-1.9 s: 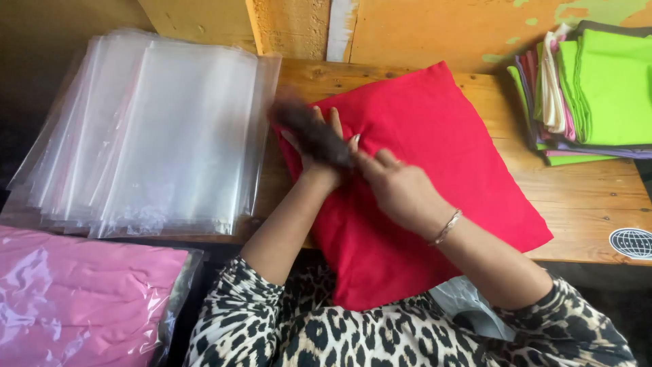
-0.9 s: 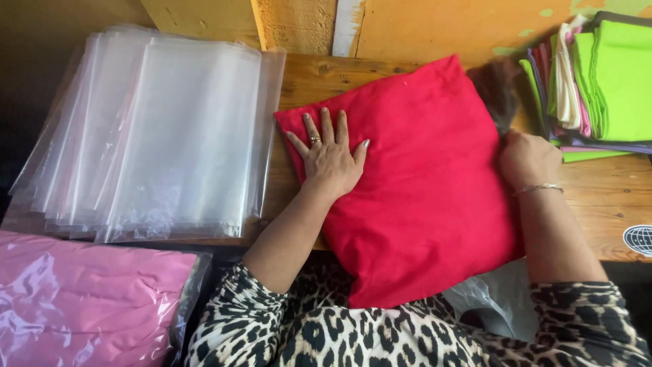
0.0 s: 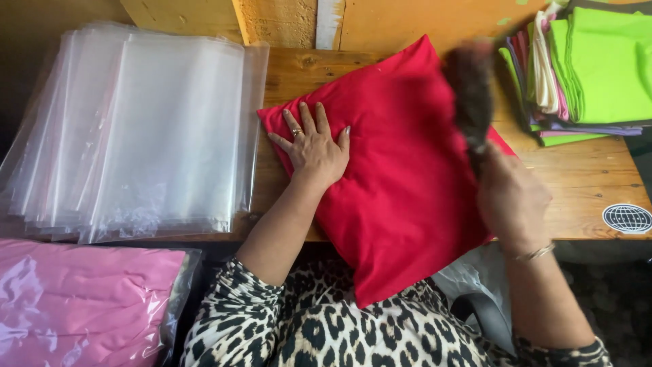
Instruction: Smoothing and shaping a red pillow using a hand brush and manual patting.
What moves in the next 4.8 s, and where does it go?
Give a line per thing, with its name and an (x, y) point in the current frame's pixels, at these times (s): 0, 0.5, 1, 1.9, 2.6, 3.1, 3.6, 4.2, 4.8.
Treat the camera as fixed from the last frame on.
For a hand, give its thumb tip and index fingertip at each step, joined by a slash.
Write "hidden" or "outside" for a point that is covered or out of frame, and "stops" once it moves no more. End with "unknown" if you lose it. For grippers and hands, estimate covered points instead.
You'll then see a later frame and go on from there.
red pillow: (395, 166) (397, 158) (399, 149) (395, 147) (391, 149) (430, 109) (455, 74) (387, 110) (387, 125)
brown feather duster: (474, 117) (516, 138) (442, 154) (492, 130) (480, 94) (598, 60) (514, 77) (447, 91) (467, 112)
left hand: (346, 128)/(317, 104) (345, 125)/(316, 103) (341, 125)/(314, 103) (343, 125)/(313, 105) (349, 129)/(334, 116) (372, 131)/(335, 73) (362, 57)/(367, 37) (306, 78)/(274, 87) (321, 133)/(323, 97)
right hand: (486, 164)/(482, 145) (524, 165)/(523, 162) (473, 188)/(463, 171) (511, 166)/(508, 158) (465, 122)/(489, 124) (549, 97)/(560, 90) unknown

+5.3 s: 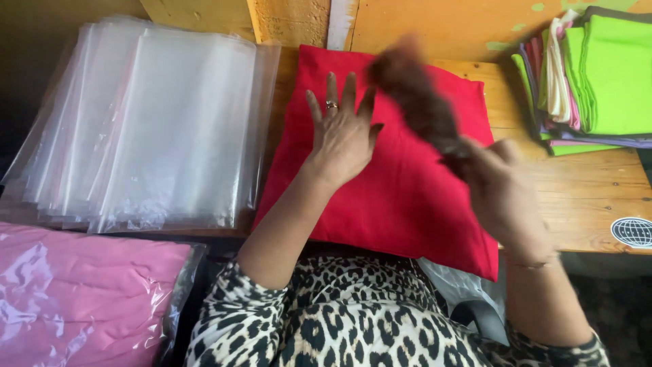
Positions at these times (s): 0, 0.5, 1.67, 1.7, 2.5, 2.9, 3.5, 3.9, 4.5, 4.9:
brown feather duster: (430, 115) (503, 104) (462, 98) (474, 99) (486, 124) (374, 150) (392, 141) (490, 136) (489, 146) (458, 149)
left hand: (381, 129)/(370, 92) (376, 139)/(358, 105) (383, 135)/(363, 103) (383, 136)/(363, 103) (379, 132)/(356, 102) (374, 127)/(348, 100) (370, 139)/(346, 101) (375, 133)/(346, 101) (372, 131)/(342, 98) (370, 132)/(341, 100)
right hand: (470, 166)/(462, 141) (516, 143)/(508, 128) (480, 132)/(475, 131) (484, 131)/(484, 133) (480, 144)/(482, 144) (406, 190)/(402, 165) (421, 186)/(416, 161) (483, 158)/(489, 164) (485, 213)/(495, 187) (484, 216)/(496, 191)

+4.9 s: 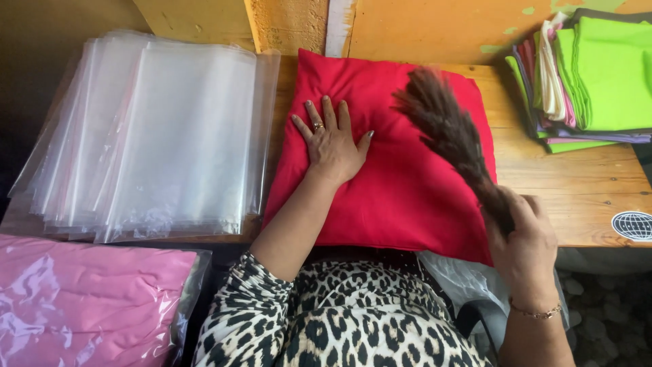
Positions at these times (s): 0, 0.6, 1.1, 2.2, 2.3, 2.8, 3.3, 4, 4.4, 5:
red pillow: (385, 156) (384, 150) (414, 149) (397, 164) (394, 165) (395, 161) (408, 163) (408, 163) (398, 162) (400, 159)
brown feather duster: (458, 146) (412, 157) (494, 86) (453, 107) (456, 97) (475, 116) (369, 128) (357, 152) (507, 116) (455, 125)
left hand: (371, 133)/(341, 102) (362, 138)/(342, 103) (403, 167)/(373, 150) (393, 170)/(368, 131) (394, 155)/(369, 119) (394, 155)/(375, 121) (393, 156)/(373, 122) (391, 160)/(375, 130) (395, 153)/(374, 121) (394, 155)/(374, 121)
right hand: (488, 211)/(498, 186) (439, 218)/(455, 190) (505, 146)/(515, 124) (473, 150)/(491, 127) (466, 151)/(484, 126) (498, 157)/(494, 141) (423, 167)/(405, 147) (411, 180)/(402, 156) (515, 156)/(518, 138) (489, 170)/(486, 159)

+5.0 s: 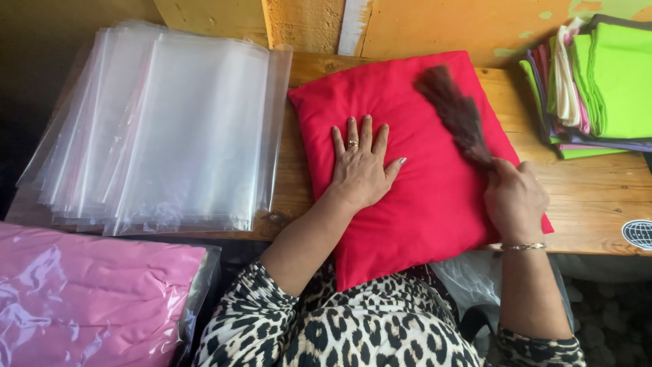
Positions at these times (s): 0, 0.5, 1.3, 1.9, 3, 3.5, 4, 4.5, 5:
red pillow: (410, 163) (413, 165) (401, 163) (419, 166) (427, 167) (425, 171) (418, 165) (427, 151) (424, 151)
brown feather duster: (465, 131) (366, 174) (516, 152) (501, 57) (432, 119) (374, 134) (515, 143) (479, 54) (389, 119)
left hand: (404, 159)/(384, 124) (398, 162)/(381, 128) (393, 154)/(374, 125) (420, 193)/(407, 194) (408, 153)/(392, 118) (408, 150)/(391, 113) (411, 148)/(390, 113) (414, 165)/(377, 146) (408, 126)/(377, 90)
right hand: (497, 176)/(494, 165) (418, 213)/(412, 198) (496, 199)/(511, 192) (511, 112)/(514, 97) (454, 166)/(448, 150) (411, 179)/(408, 153) (490, 181)/(522, 189) (478, 104)/(500, 100) (422, 167)/(413, 146)

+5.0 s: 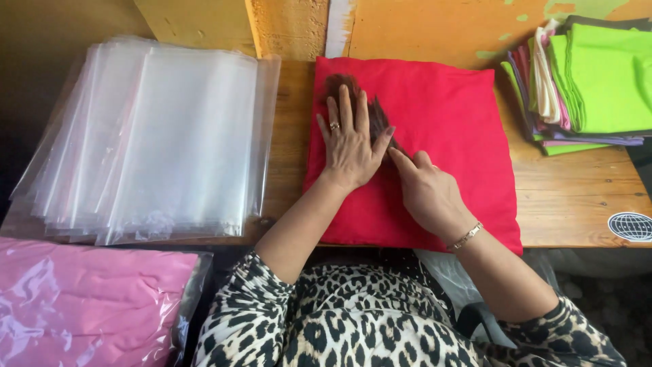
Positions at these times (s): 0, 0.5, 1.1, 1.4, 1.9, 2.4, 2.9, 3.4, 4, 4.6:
red pillow: (410, 155) (400, 166) (394, 186) (397, 187) (393, 181) (391, 184) (393, 181) (388, 170) (405, 169) (402, 169)
brown feather duster: (375, 124) (444, 127) (369, 143) (489, 130) (394, 127) (410, 124) (463, 140) (412, 67) (422, 124) (423, 123)
left hand: (392, 131)/(362, 97) (383, 168)/(361, 139) (376, 145)/(362, 111) (380, 147)/(365, 117) (379, 149)/(360, 124) (376, 145)/(359, 125) (352, 132)/(352, 129) (358, 143)/(345, 139) (380, 155)/(362, 128) (395, 136)/(377, 109)
right hand: (409, 170)/(399, 150) (463, 168)/(466, 159) (422, 186)/(403, 159) (503, 160)/(497, 151) (441, 162)/(427, 141) (454, 169)/(443, 147) (475, 188)/(478, 172) (431, 108)/(441, 97) (445, 161)/(443, 140) (440, 167)/(446, 148)

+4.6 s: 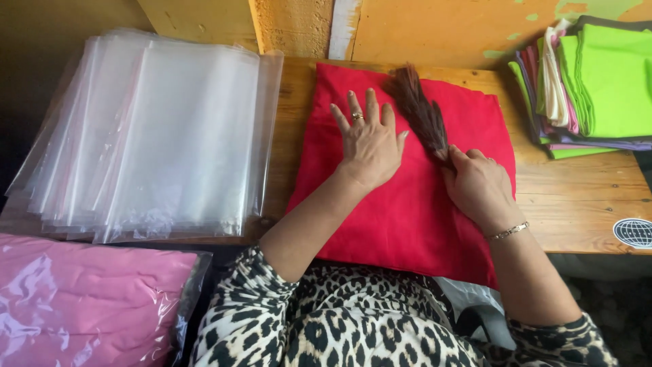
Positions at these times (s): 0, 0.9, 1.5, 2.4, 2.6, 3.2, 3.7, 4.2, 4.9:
red pillow: (405, 171) (400, 176) (398, 172) (404, 170) (401, 172) (397, 173) (397, 168) (393, 171) (366, 171)
brown feather duster: (428, 124) (493, 134) (494, 137) (412, 139) (491, 136) (470, 115) (461, 138) (476, 140) (466, 158)
left hand: (400, 138)/(382, 110) (400, 151)/(383, 117) (390, 152)/(370, 119) (387, 154)/(373, 123) (396, 150)/(377, 117) (390, 142)/(374, 112) (392, 144)/(372, 110) (424, 178)/(382, 143) (407, 166)/(376, 129)
right hand: (444, 170)/(451, 150) (485, 167)/(489, 158) (486, 178)/(493, 156) (443, 185)/(437, 159) (495, 166)/(494, 163) (482, 140)/(480, 139) (475, 182)/(473, 170) (465, 168)/(485, 164) (459, 194)/(462, 179)

